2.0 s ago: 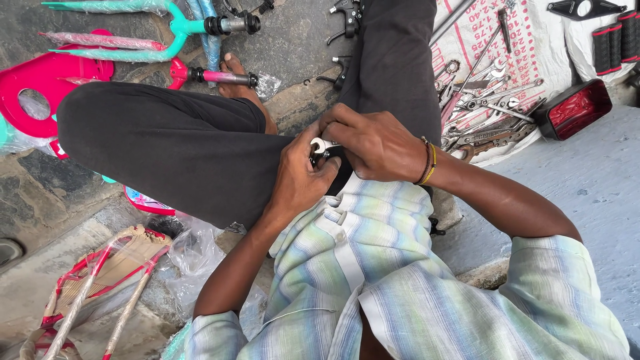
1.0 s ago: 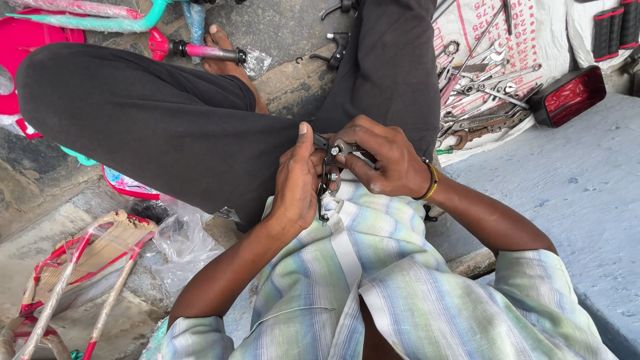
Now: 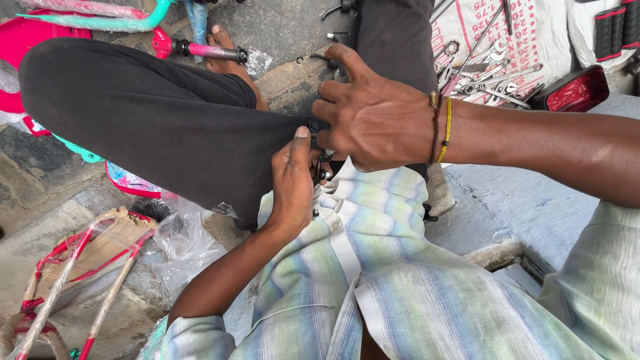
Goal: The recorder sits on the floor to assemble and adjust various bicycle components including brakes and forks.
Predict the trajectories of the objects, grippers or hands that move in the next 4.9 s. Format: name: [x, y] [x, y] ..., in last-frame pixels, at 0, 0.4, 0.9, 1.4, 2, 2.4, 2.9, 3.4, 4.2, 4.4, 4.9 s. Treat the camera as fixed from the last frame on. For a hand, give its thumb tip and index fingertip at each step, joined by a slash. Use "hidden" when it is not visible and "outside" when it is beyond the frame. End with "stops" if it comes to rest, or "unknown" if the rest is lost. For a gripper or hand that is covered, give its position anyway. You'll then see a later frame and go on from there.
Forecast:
small silver open-end wrench: [348, 146] [343, 162] [343, 151] [342, 138] [323, 143] [331, 128] [331, 126] [320, 124] [337, 145] [336, 142] [365, 104]
black brake caliper: [320, 165] [317, 159] [321, 159] [311, 148] [302, 147] [307, 146] [312, 143] [308, 138] [321, 154] [320, 151] [299, 158]
left hand: [302, 131]/[330, 151] [294, 130]/[327, 136] [298, 121]/[323, 139] [285, 119]/[320, 123] [276, 121]/[310, 123] [284, 116]/[319, 123] [293, 108]/[325, 122] [277, 108]/[307, 112] [303, 126]/[333, 150] [304, 126]/[330, 150] [272, 119]/[300, 146]
right hand: [349, 150]/[335, 142] [355, 157]/[351, 153] [342, 129]/[333, 127] [369, 135]/[353, 126] [341, 152]/[334, 148] [358, 124]/[350, 117] [348, 127]/[343, 116] [323, 130]/[334, 134] [338, 150]/[349, 155] [334, 156]/[343, 160] [358, 122]/[357, 125]

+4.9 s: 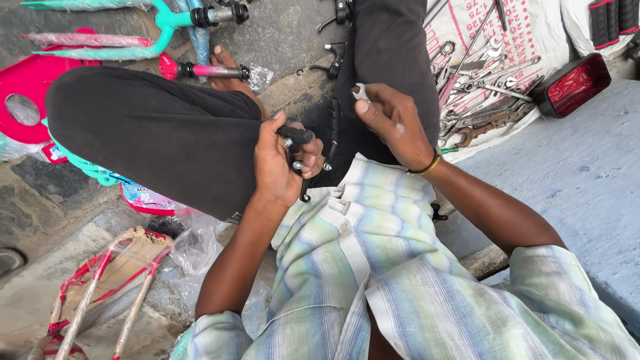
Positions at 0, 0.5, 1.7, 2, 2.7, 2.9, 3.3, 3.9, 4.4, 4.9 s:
small silver open-end wrench: [361, 94] [322, 150] [326, 154] [327, 156] [338, 145] [340, 139] [318, 144] [341, 140] [349, 80] [362, 92]
black brake caliper: [300, 152] [305, 163] [314, 189] [324, 176] [330, 170] [330, 168] [322, 148] [343, 146] [337, 113] [348, 119]
left hand: [271, 116]/[299, 140] [286, 149]/[288, 128] [309, 136]/[328, 155] [292, 127]/[338, 151] [326, 152]/[329, 131] [326, 149]/[337, 145] [310, 131]/[325, 133] [326, 116]/[344, 129] [333, 100]/[346, 102] [339, 94]/[347, 105]
right hand: [355, 112]/[355, 116] [315, 168]/[324, 154] [334, 158]/[332, 141] [342, 166]/[336, 150] [339, 157]/[340, 144] [341, 151]/[340, 140] [324, 155]/[322, 142] [347, 152]/[343, 142] [347, 68]/[348, 54] [367, 65]/[371, 55]

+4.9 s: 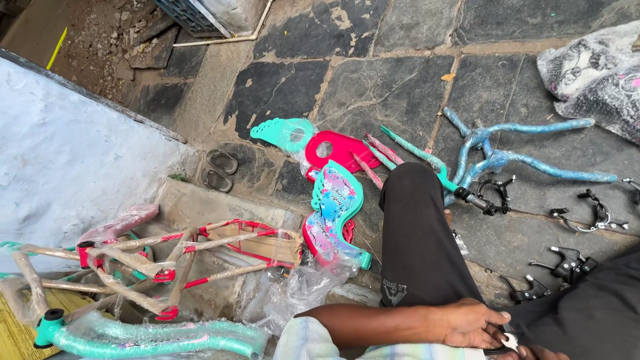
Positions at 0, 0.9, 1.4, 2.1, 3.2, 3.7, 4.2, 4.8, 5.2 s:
small silver open-end wrench: [511, 342] [518, 331] [521, 353] outside outside [505, 359] [494, 348] [530, 341] [493, 351]
black brake caliper: [497, 340] [504, 338] [508, 340] [503, 340] [489, 358] [486, 355] [482, 356] [484, 349] [482, 353]
left hand: [508, 318]/[505, 331] [509, 320]/[514, 333] [509, 321]/[507, 338] [501, 317]/[504, 334] [501, 324]/[510, 353] [497, 321]/[498, 356] [493, 322]/[493, 353] stops
right hand: [534, 331]/[543, 330] [519, 340]/[531, 341] outside outside outside/[513, 355] [497, 359]/[505, 353] [494, 356]/[505, 354] outside/[537, 349] outside/[506, 351]

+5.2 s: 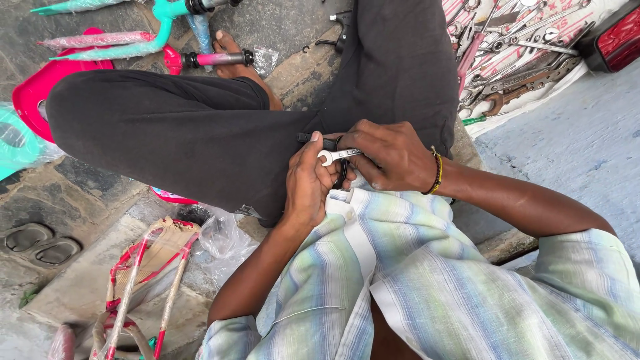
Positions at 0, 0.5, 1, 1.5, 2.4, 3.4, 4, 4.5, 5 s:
small silver open-end wrench: [338, 155] [340, 118] [345, 145] [343, 150] [344, 153] [342, 152] [373, 86] outside outside
black brake caliper: [336, 163] [337, 159] [336, 162] [338, 161] [339, 163] [335, 168] [331, 152] [293, 61] outside
left hand: [314, 133]/[343, 146] [313, 137]/[345, 142] [312, 137]/[343, 145] [313, 138]/[343, 147] [316, 141]/[344, 149] [315, 145]/[346, 148] [327, 146]/[340, 137] [291, 29]/[294, 26] outside
right hand: [352, 157]/[344, 144] [378, 124]/[351, 104] [378, 146]/[351, 132] [361, 139]/[345, 135] [367, 143]/[342, 132] [353, 148]/[358, 134] [386, 95]/[405, 78] outside outside

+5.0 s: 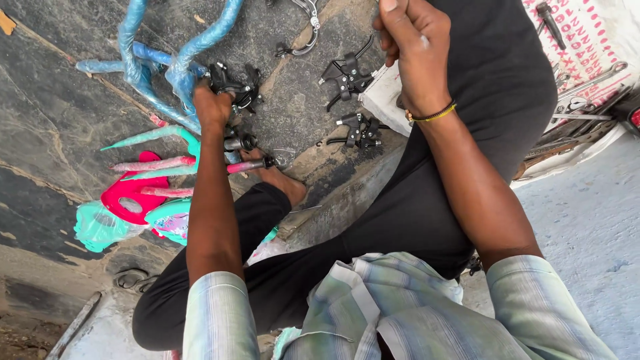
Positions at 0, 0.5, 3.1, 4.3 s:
small silver open-end wrench: [349, 96] outside hidden hidden
black brake caliper: [224, 84] [322, 103] [271, 272] hidden
black brake caliper: [243, 88] [332, 86] [261, 290] hidden
silver and black brake caliper: [303, 28] [303, 28] [253, 298] hidden
pair of black brake levers: [348, 78] [348, 78] hidden [345, 123]
left hand: [224, 93]/[211, 80] [299, 114]/[320, 94] [276, 279]/[265, 274] outside/[152, 353]
right hand: [391, 1]/[379, 29] [380, 2]/[368, 29] outside/[212, 356] [382, 63]/[387, 56]

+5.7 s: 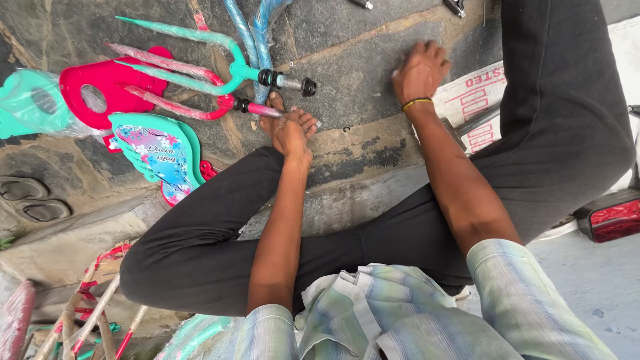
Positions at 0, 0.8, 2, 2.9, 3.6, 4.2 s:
blue plastic-wrapped handlebar: [264, 15] [306, 20] outside [278, 264] [301, 282] [278, 258]
left hand: [297, 106]/[303, 111] [153, 119]/[157, 113] [128, 102]/[128, 106] [247, 271]/[276, 257] [277, 297]/[300, 281] [259, 274]/[280, 260]
right hand: [400, 52]/[411, 50] [298, 70]/[317, 72] outside [447, 301]/[474, 310] [375, 286]/[377, 271] [378, 274]/[376, 259]

